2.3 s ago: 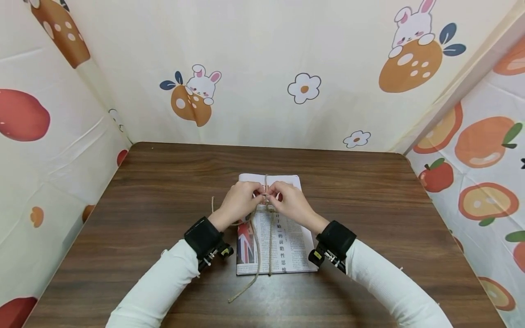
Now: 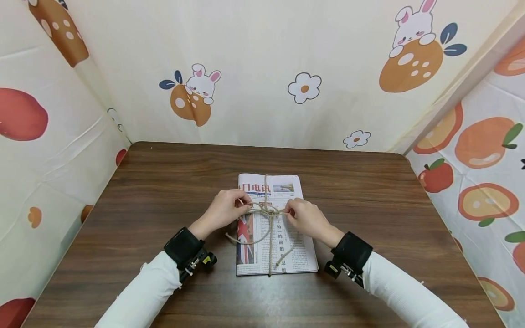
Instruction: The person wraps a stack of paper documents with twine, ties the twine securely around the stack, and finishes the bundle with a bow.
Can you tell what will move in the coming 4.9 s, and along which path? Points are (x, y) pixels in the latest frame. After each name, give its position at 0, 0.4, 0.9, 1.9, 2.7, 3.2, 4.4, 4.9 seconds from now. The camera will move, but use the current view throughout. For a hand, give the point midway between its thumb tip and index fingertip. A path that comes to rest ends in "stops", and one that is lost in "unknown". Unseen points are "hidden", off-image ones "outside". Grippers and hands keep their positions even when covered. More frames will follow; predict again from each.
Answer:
left hand: (250, 207) (248, 198) (254, 198) (263, 206) (268, 208) (269, 209) (266, 206) (260, 203)
right hand: (288, 216) (287, 216) (286, 216) (281, 212) (280, 210) (280, 208) (280, 204) (290, 204)

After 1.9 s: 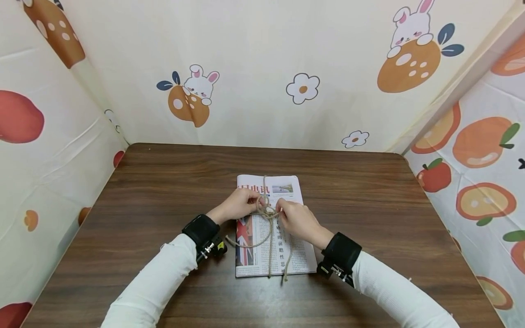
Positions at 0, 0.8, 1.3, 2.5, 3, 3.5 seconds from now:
left hand: (262, 207) (267, 209) (268, 210) (265, 207) (259, 204) (246, 209)
right hand: (280, 213) (279, 211) (279, 209) (279, 205) (289, 205) (294, 204)

